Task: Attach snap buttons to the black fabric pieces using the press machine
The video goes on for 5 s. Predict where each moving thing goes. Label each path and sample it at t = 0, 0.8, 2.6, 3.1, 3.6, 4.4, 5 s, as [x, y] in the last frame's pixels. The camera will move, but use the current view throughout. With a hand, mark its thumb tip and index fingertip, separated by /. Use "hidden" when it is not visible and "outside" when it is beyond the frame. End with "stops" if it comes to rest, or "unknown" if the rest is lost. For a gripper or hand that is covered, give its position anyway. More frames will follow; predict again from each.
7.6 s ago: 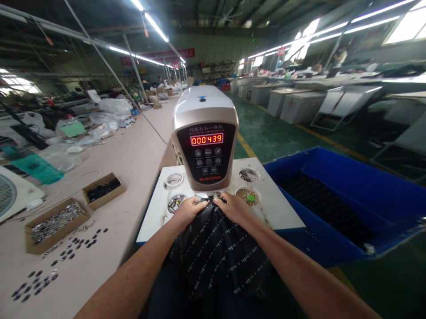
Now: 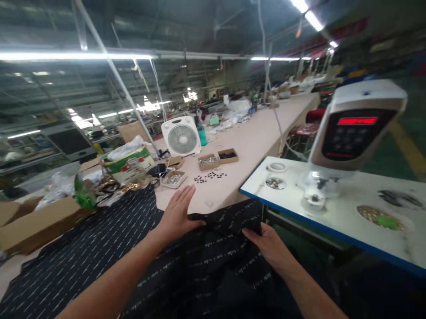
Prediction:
black patterned fabric piece: [203, 264] [217, 258] [236, 219] [237, 224] [237, 228] [230, 246] [228, 254]
small black snap button: hidden hidden hidden [213, 175] [212, 174] [231, 238] [230, 242]
left hand: [202, 220]/[196, 190] [211, 238]/[211, 236] [226, 231]/[220, 232] unknown
right hand: [242, 227]/[237, 223] [224, 233]/[224, 237] [217, 190]/[217, 190] [214, 176]/[214, 177] [214, 175]/[213, 178] [233, 240]/[229, 232] [233, 245]/[227, 230]

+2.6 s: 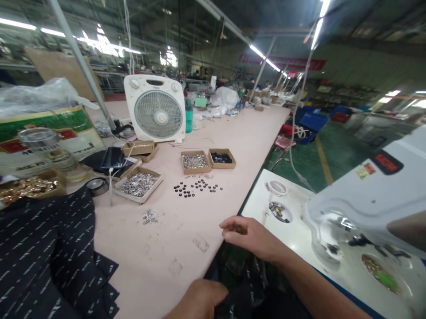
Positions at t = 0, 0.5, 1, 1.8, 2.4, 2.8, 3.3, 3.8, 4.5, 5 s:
black patterned fabric piece: [250, 295] [247, 297] [245, 300] outside outside outside outside outside outside outside
small black snap button: hidden [203, 187] [204, 189] outside outside outside outside hidden hidden hidden
right hand: [224, 238]/[219, 231] [205, 189]/[203, 189] [206, 191]/[204, 194] outside outside outside outside outside outside outside

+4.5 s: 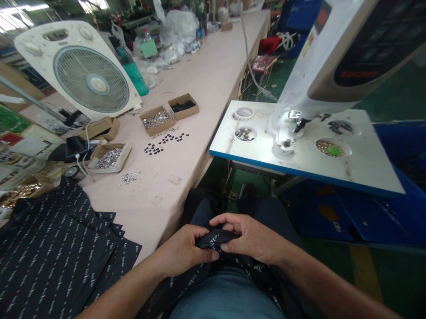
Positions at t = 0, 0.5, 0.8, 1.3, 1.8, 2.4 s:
black patterned fabric piece: [218, 254] [219, 248] [219, 251] [220, 256] [219, 261] [215, 268]
left hand: [220, 258]/[214, 255] [208, 239]/[210, 241] [211, 249]/[209, 248] [220, 252]/[216, 246] [222, 251]/[221, 249] [219, 257]/[215, 256]
right hand: [221, 250]/[210, 227] [223, 240]/[212, 221] [224, 242]/[213, 219] [223, 244]/[212, 223] [222, 244]/[211, 223] [225, 258]/[207, 234]

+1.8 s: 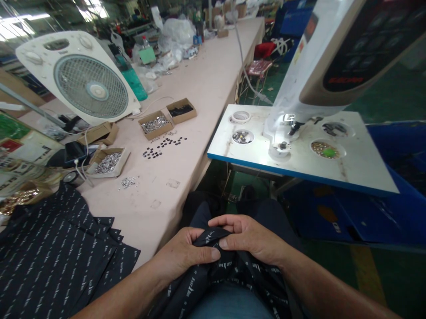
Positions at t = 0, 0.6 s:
left hand: [220, 254]/[219, 252] [217, 260]/[213, 259]
right hand: [219, 247]/[209, 227] [223, 261]/[204, 237]

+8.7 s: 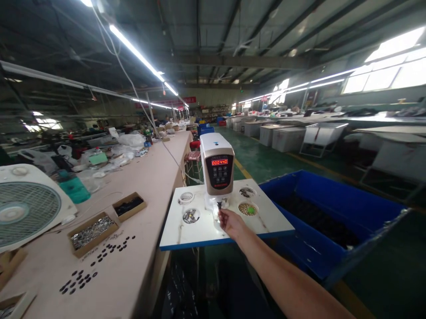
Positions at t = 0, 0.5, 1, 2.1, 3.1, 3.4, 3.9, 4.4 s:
black patterned fabric piece: hidden hidden [233, 286] [223, 253] stops

